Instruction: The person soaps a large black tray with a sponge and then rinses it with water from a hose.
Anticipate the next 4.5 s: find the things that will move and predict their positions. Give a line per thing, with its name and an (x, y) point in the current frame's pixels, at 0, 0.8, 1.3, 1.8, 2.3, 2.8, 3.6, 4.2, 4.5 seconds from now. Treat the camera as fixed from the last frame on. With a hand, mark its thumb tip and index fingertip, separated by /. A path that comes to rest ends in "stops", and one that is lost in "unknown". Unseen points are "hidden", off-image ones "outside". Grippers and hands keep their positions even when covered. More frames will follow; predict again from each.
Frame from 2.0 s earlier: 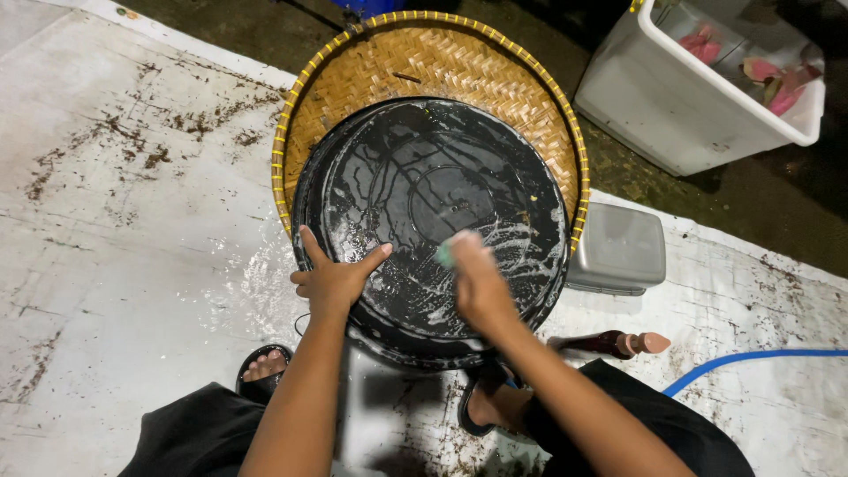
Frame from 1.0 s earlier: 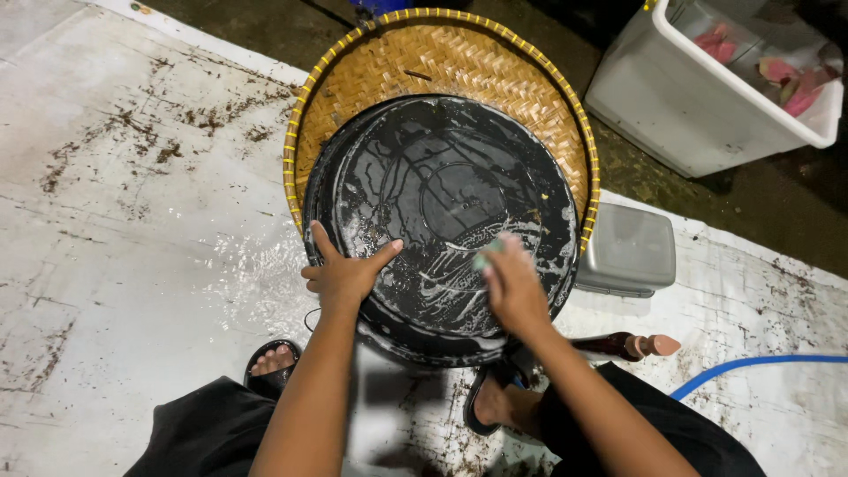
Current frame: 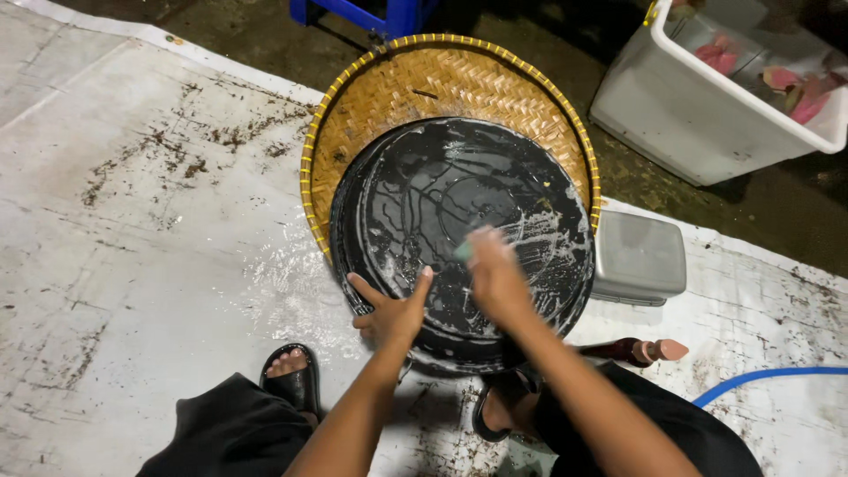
green sponge: (466, 249) (429, 307) (415, 304) (415, 273) (454, 258) (487, 229) (412, 291) (418, 288) (436, 246)
left hand: (429, 267)/(345, 281) (392, 270)/(353, 280) (394, 269)/(353, 279) (393, 271)/(352, 282) (394, 269)/(351, 280) (393, 269)/(351, 280) (394, 273)/(353, 281) (397, 270)/(353, 279) (392, 265)/(351, 278)
right hand: (473, 254)/(463, 235) (449, 311)/(430, 290) (420, 312)/(406, 289) (426, 285)/(416, 258) (464, 267)/(455, 247) (489, 241)/(494, 219) (415, 303)/(405, 281) (434, 293)/(416, 277) (443, 255)/(435, 235)

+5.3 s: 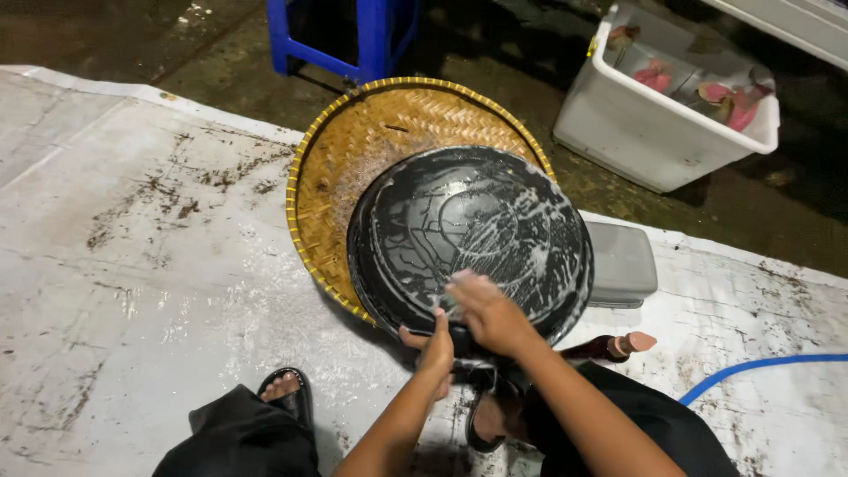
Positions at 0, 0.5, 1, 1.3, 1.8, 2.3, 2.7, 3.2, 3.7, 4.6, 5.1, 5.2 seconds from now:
large round black tray: (470, 254) (475, 246) (465, 241) (442, 287) (399, 320) (390, 276) (404, 256) (409, 257) (403, 264) (407, 260) (419, 256) (424, 256)
green sponge: (450, 303) (441, 312) (439, 327) (413, 363) (376, 372) (368, 377) (373, 388) (435, 305) (463, 275) (429, 301) (371, 354) (416, 291)
left hand: (436, 309)/(399, 331) (424, 279)/(374, 302) (430, 296)/(372, 315) (413, 332)/(361, 352) (310, 352)/(296, 359) (249, 342)/(287, 355) (259, 338)/(286, 367) (265, 341)/(296, 362) (263, 343)/(289, 372) (275, 342)/(298, 367) (286, 342)/(309, 360) (293, 341)/(310, 362)
right hand: (467, 310)/(446, 285) (453, 324)/(437, 300) (449, 334)/(435, 315) (426, 370)/(408, 351) (392, 388)/(377, 354) (396, 379)/(370, 359) (395, 378)/(376, 397) (451, 314)/(428, 322) (476, 286)/(451, 281) (445, 298)/(420, 309) (392, 352)/(383, 328) (437, 297)/(412, 292)

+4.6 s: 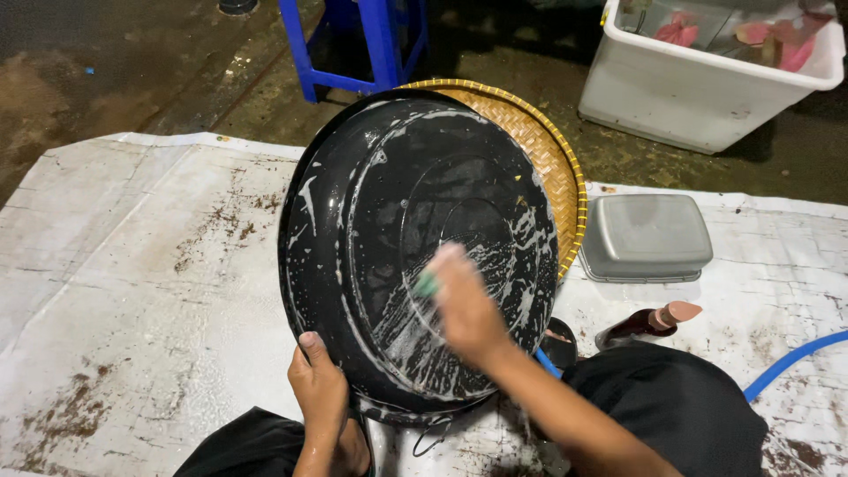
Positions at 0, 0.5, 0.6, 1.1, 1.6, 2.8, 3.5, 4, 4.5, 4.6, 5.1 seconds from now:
large round black tray: (417, 253) (427, 248) (432, 248) (449, 249) (475, 283) (433, 227) (427, 232) (412, 233) stops
green sponge: (427, 284) (372, 332) (410, 274) (407, 278) (420, 293) (430, 253) (517, 172) (508, 202) (474, 206) (503, 207) (457, 220)
left hand: (306, 335)/(330, 357) (314, 333)/(339, 350) (320, 332)/(340, 352) (334, 331)/(345, 362) (354, 323)/(368, 354) (324, 355)/(343, 369) (319, 347)/(332, 377) (311, 337)/(331, 366) (311, 336)/(334, 353) (315, 333)/(337, 344) (312, 335)/(332, 356)
right hand: (439, 278)/(421, 292) (395, 331)/(377, 307) (426, 277)/(408, 276) (425, 284)/(419, 249) (434, 309)/(431, 275) (443, 274)/(455, 225) (518, 190)/(537, 160) (509, 215)/(524, 187) (482, 218)/(494, 180) (503, 220)/(518, 195) (468, 236)/(482, 196)

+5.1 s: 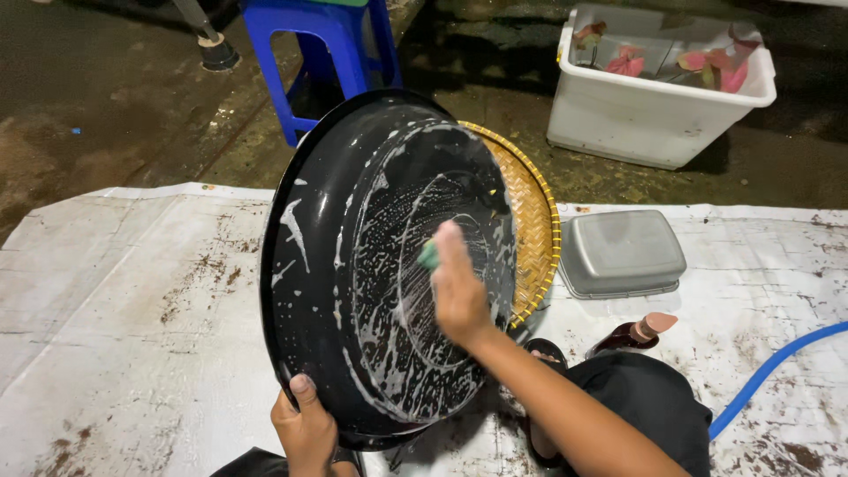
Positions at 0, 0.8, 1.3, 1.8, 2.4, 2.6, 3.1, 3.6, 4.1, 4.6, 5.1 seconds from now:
large round black tray: (390, 268) (381, 268) (389, 268) (400, 265) (412, 216) (420, 225) (454, 217) (429, 233) (413, 233) (393, 228) (396, 226)
green sponge: (429, 253) (422, 259) (429, 254) (428, 242) (429, 259) (458, 239) (473, 227) (377, 308) (398, 250) (377, 223) (394, 183)
left hand: (298, 376)/(320, 396) (291, 372)/(315, 385) (301, 372)/(323, 391) (316, 385)/(329, 390) (332, 283)/(334, 310) (345, 311)/(351, 295) (451, 149)/(418, 173) (302, 293)/(308, 333) (316, 291)/(325, 328) (304, 291)/(327, 327) (314, 300)/(325, 338)
right hand: (441, 267)/(450, 229) (428, 271)/(413, 266) (438, 272)/(436, 237) (436, 263)/(444, 220) (433, 280)/(439, 240) (458, 258)/(469, 222) (474, 241)/(487, 210) (395, 314)/(386, 286) (405, 269)/(412, 233) (388, 240)/(390, 204) (402, 201)/(403, 163)

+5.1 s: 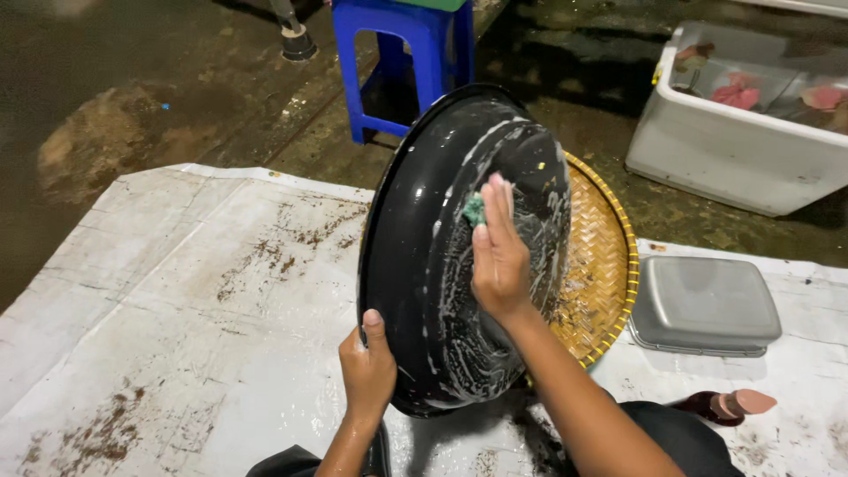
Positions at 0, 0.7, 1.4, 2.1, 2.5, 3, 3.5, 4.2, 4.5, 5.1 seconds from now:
large round black tray: (464, 249) (467, 249) (469, 259) (458, 259) (449, 259) (444, 258) (445, 258) (436, 262) (439, 262) (453, 259)
green sponge: (474, 208) (487, 186) (560, 172) (530, 164) (548, 177) (552, 188) (554, 173) (549, 224) (508, 180) (544, 170)
left hand: (371, 315)/(376, 355) (375, 324)/(390, 357) (381, 334)/(391, 365) (370, 342)/(381, 374) (361, 341)/(376, 371) (361, 340)/(376, 362) (365, 345)/(376, 367) (352, 325)/(361, 335) (355, 327)/(364, 346) (374, 333)/(378, 342)
right hand: (480, 228)/(488, 188) (500, 201)/(507, 160) (559, 188)/(572, 167) (533, 181)/(547, 151) (553, 188)/(541, 176) (555, 199)/(559, 184) (560, 184)/(562, 164) (547, 231)/(556, 224) (513, 191)/(521, 166) (547, 183)/(551, 162)

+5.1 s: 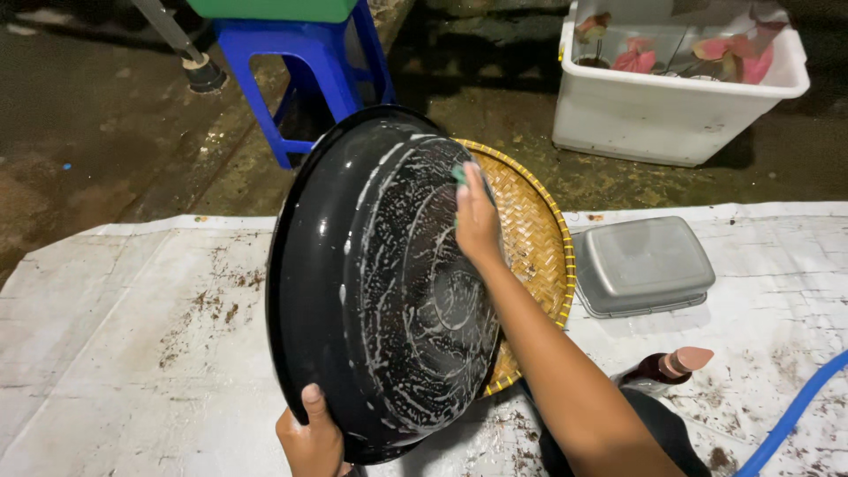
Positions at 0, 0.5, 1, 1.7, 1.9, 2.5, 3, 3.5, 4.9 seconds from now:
large round black tray: (386, 284) (392, 280) (394, 280) (387, 281) (380, 282) (369, 289) (367, 288) (372, 285) (378, 287)
green sponge: (460, 174) (483, 184) (479, 190) (495, 245) (486, 239) (441, 250) (441, 275) (456, 303) (473, 314)
left hand: (309, 383)/(323, 387) (321, 384)/(338, 388) (320, 380)/(338, 392) (313, 372)/(333, 385) (305, 372)/(326, 384) (295, 368)/(311, 369) (294, 362)/(313, 368) (299, 357)/(322, 365) (310, 359)/(327, 361)
right hand: (463, 187)/(466, 163) (485, 195)/(492, 179) (481, 202)/(488, 181) (498, 254)/(500, 235) (486, 251)/(484, 232) (450, 258)/(438, 242) (451, 279)/(435, 270) (463, 313)/(453, 299) (476, 328)/(478, 305)

